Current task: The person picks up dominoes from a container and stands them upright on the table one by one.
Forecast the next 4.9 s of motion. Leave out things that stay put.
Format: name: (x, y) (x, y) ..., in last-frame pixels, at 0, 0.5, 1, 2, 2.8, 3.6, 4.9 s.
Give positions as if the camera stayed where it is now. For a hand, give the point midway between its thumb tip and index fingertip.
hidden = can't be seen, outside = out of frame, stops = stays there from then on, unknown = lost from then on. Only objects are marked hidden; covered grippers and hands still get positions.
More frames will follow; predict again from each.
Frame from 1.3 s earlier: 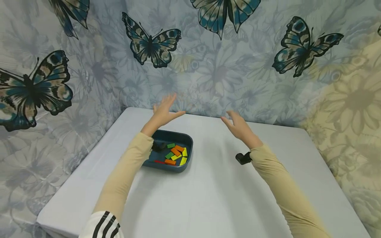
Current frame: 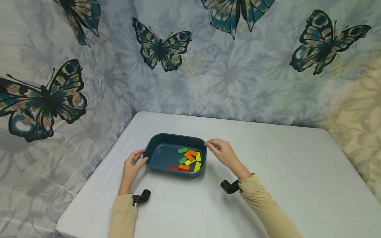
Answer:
orange domino: (185, 168) (185, 168) (183, 168) (183, 166) (184, 153) (215, 146) (224, 151)
right hand: (210, 145) (191, 158) (187, 169) (189, 168) (189, 154) (218, 147) (227, 153)

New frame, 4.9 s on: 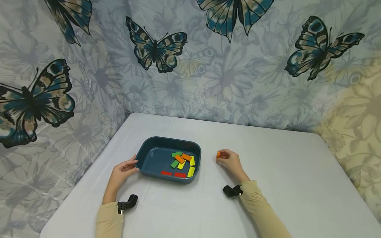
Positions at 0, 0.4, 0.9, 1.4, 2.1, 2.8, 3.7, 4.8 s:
orange domino: (180, 159) (180, 159) (180, 159) (180, 159) (180, 159) (178, 157) (178, 151) (217, 145)
right hand: (222, 157) (222, 157) (222, 155) (216, 139) (182, 150) (181, 156) (183, 151) (222, 144)

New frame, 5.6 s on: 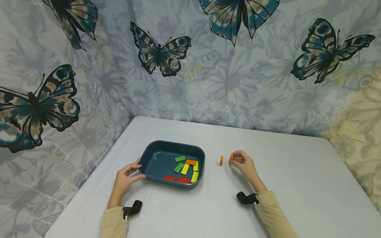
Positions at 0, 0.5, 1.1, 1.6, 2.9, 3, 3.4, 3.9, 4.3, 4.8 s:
orange domino: (190, 162) (190, 162) (190, 162) (190, 162) (188, 161) (188, 161) (187, 160) (190, 155) (206, 151) (237, 152)
right hand: (237, 158) (234, 161) (235, 161) (233, 157) (193, 163) (195, 163) (193, 162) (195, 154) (210, 153) (240, 153)

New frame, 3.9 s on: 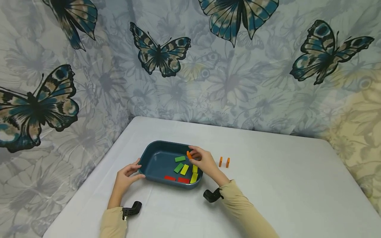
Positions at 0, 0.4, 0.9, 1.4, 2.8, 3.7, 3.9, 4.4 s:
orange domino: (189, 155) (205, 152) (236, 152) (237, 162) hidden (237, 164) stops
red domino: (184, 180) (184, 180) (184, 180) (184, 180) (184, 180) (183, 180) (180, 175) (191, 163)
right hand: (194, 155) (210, 154) (239, 154) (242, 163) (219, 151) (189, 181) (186, 178) (194, 166)

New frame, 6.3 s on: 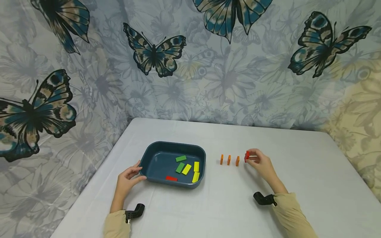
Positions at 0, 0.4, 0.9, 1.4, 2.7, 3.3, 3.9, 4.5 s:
right hand: (252, 156) (252, 159) (250, 161) (250, 161) (239, 150) (190, 158) (174, 176) (175, 179)

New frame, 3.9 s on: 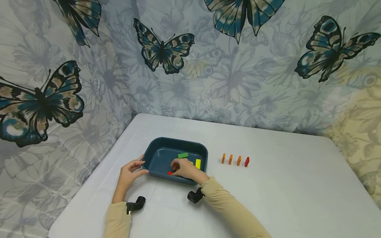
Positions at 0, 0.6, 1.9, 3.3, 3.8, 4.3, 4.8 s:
red domino: (171, 173) (174, 172) (182, 159) (254, 154) (255, 161) stops
right hand: (176, 172) (178, 175) (188, 162) (261, 155) (262, 161) stops

